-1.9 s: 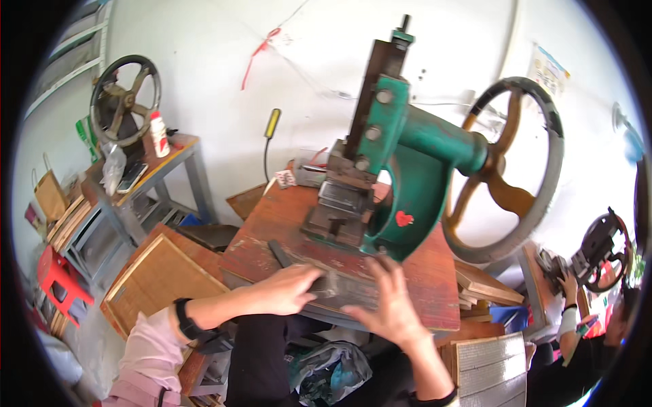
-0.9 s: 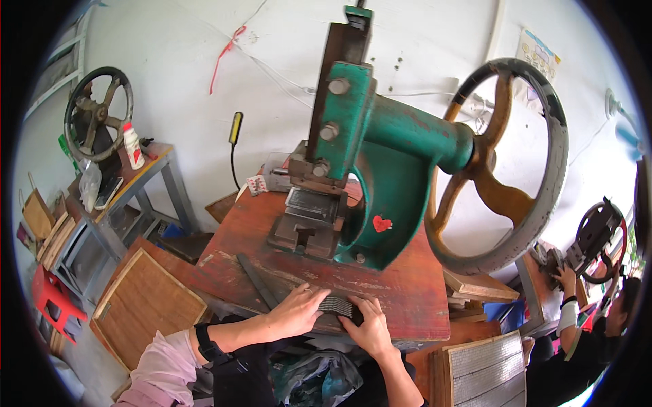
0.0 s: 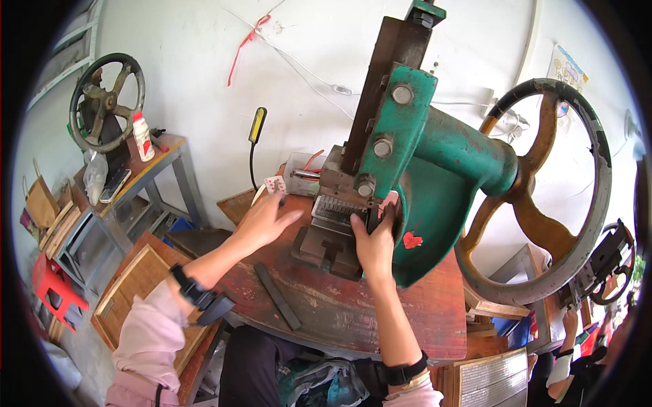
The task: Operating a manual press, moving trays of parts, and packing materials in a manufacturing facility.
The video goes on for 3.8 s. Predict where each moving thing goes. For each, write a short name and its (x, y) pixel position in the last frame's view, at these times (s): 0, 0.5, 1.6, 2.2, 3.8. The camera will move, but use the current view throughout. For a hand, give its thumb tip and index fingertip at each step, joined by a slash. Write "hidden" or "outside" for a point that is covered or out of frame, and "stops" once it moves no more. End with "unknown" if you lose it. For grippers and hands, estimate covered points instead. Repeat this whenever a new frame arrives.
flat dark metal bar: (277, 296) (319, 232) (340, 214) (328, 210) (307, 312)
wide stack of wavy metal pieces: (339, 209) (350, 209) (350, 209) hidden (286, 311)
left hand: (294, 219)/(285, 196) (293, 235)/(297, 219) (333, 220)/(321, 199) (335, 213)/(304, 187) (278, 289)/(293, 284)
right hand: (357, 219)/(394, 203) (388, 311)/(411, 293) (578, 122)/(585, 120) (533, 265)/(550, 262) unknown

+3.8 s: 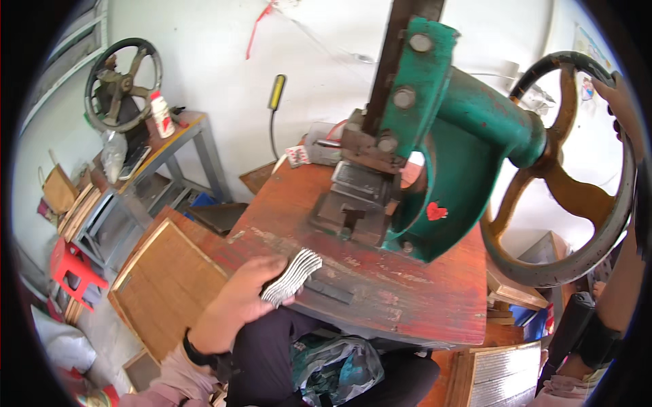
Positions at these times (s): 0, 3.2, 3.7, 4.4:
wide stack of wavy metal pieces: (291, 277) (163, 398) hidden hidden
thin strip of wavy metal pieces: hidden (144, 285) (314, 329) (343, 217)
left hand: (285, 256)/(302, 251) (147, 284)/(148, 282) (316, 341)/(317, 329) (330, 215)/(322, 209)

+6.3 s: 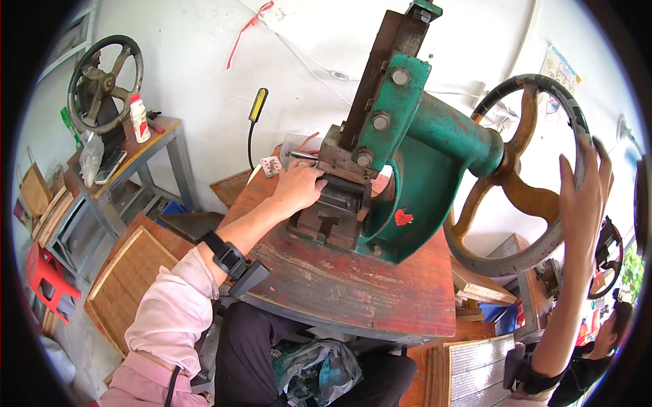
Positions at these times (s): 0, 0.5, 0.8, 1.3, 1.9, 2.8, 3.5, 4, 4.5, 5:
flat dark metal bar: (334, 181) (331, 178) (327, 179) (326, 183) (339, 184) (294, 269) stops
thin strip of wavy metal pieces: hidden hidden hidden hidden hidden (341, 196) (330, 184) (233, 307) (310, 381) (313, 386)
left hand: (325, 182)/(320, 174) (324, 182)/(296, 155) (323, 182)/(289, 155) (324, 182)/(290, 156) (326, 181)/(297, 149) (325, 210)/(328, 193) (317, 189)/(314, 181) (229, 319)/(225, 313) (285, 391)/(282, 390) (292, 397)/(292, 395)
right hand: (573, 161)/(587, 137) (560, 100)/(571, 118) (558, 104)/(571, 121) (537, 220)/(560, 227) (548, 214)/(559, 217) (562, 104)/(574, 110) (566, 101)/(578, 110) (361, 320)/(366, 302) (299, 390)/(301, 367) (338, 381)/(332, 365)

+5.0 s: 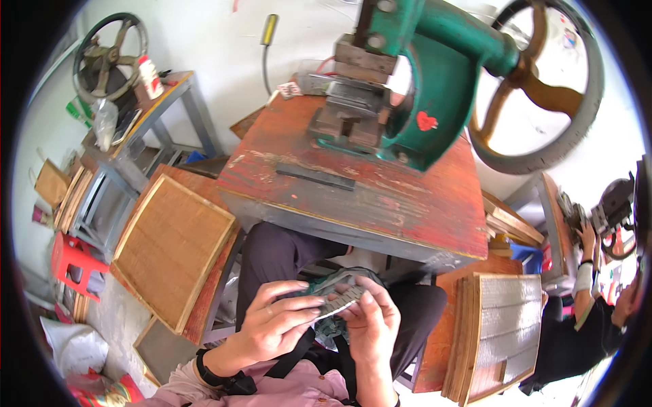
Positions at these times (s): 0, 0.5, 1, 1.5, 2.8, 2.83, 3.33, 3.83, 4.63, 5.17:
shallow brown wooden tray: (173, 249) (173, 249) (178, 247) (176, 247) (211, 160) stops
teal plastic bag of scraps: (341, 285) (339, 306) (339, 304) (339, 304) (344, 308) (344, 307) (342, 313) (332, 321) (346, 310) (341, 312)
left hand: (314, 317)/(314, 312) (244, 292)/(241, 285) (167, 312)/(157, 318) (164, 308)/(159, 304) (192, 217)/(192, 215) (195, 221)/(195, 219) (191, 269)/(193, 265) (212, 293)/(213, 288) (309, 302)/(296, 292) (304, 308)/(302, 312)
right hand: (366, 297)/(359, 279) (354, 306)/(358, 298) (353, 307)/(364, 292) (338, 315)/(347, 300) (339, 329)/(350, 317) (338, 329)/(350, 317) (349, 341)/(362, 328) (336, 356)/(347, 341) (357, 328)/(372, 326) (354, 329)/(361, 329)

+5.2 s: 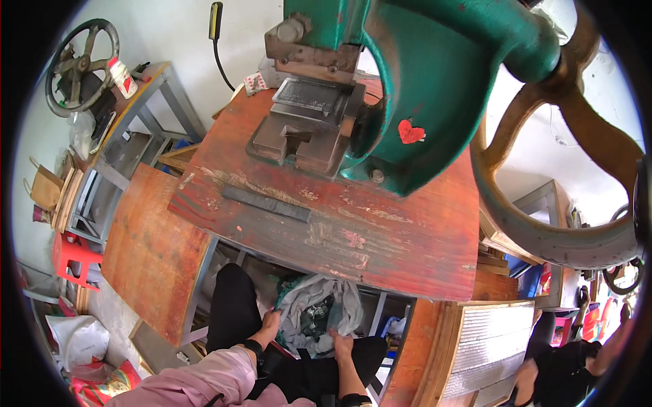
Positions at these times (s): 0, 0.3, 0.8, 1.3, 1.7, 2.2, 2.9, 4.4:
teal plastic bag of scraps: (318, 313) (314, 325) (293, 349) (276, 354) (273, 350) (289, 360) (305, 381) (265, 405)
left hand: (280, 309)/(278, 312) (284, 325)/(282, 330) (242, 351)/(245, 342) (232, 351)/(233, 346) (234, 346)/(233, 346) (249, 355)/(237, 348) (273, 399)/(265, 391) (217, 400)/(230, 402)
right hand: (331, 331)/(338, 330) (325, 357)/(332, 353) (324, 394)/(331, 386) (312, 399)/(313, 395) (304, 391)/(305, 389) (323, 390)/(326, 387) (338, 403)/(342, 394) outside

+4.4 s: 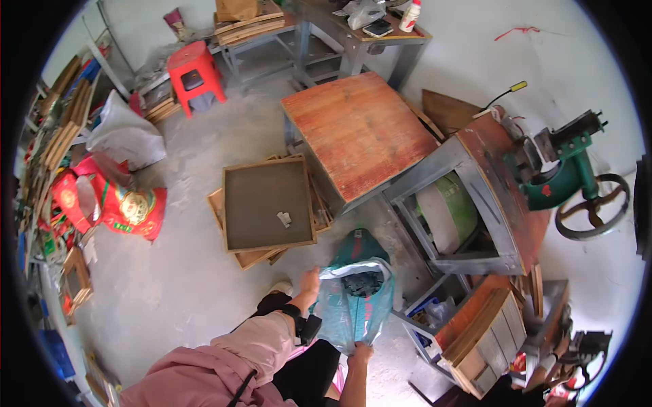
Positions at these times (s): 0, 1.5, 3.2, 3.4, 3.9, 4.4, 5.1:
teal plastic bag of scraps: (354, 293) (193, 322) (99, 282) (96, 273) (84, 243) (84, 243) hidden
left hand: (318, 267)/(320, 277) (168, 294)/(171, 293) (90, 265)/(93, 265) (89, 255)/(92, 256) (77, 219)/(79, 218) (93, 202)/(97, 196) (108, 359)/(113, 364)
right hand: (356, 342)/(365, 337) (185, 362)/(197, 366) (92, 309)/(98, 312) (87, 299)/(93, 303) (76, 261)/(80, 263) (70, 269)/(73, 266) (58, 321)/(59, 321)

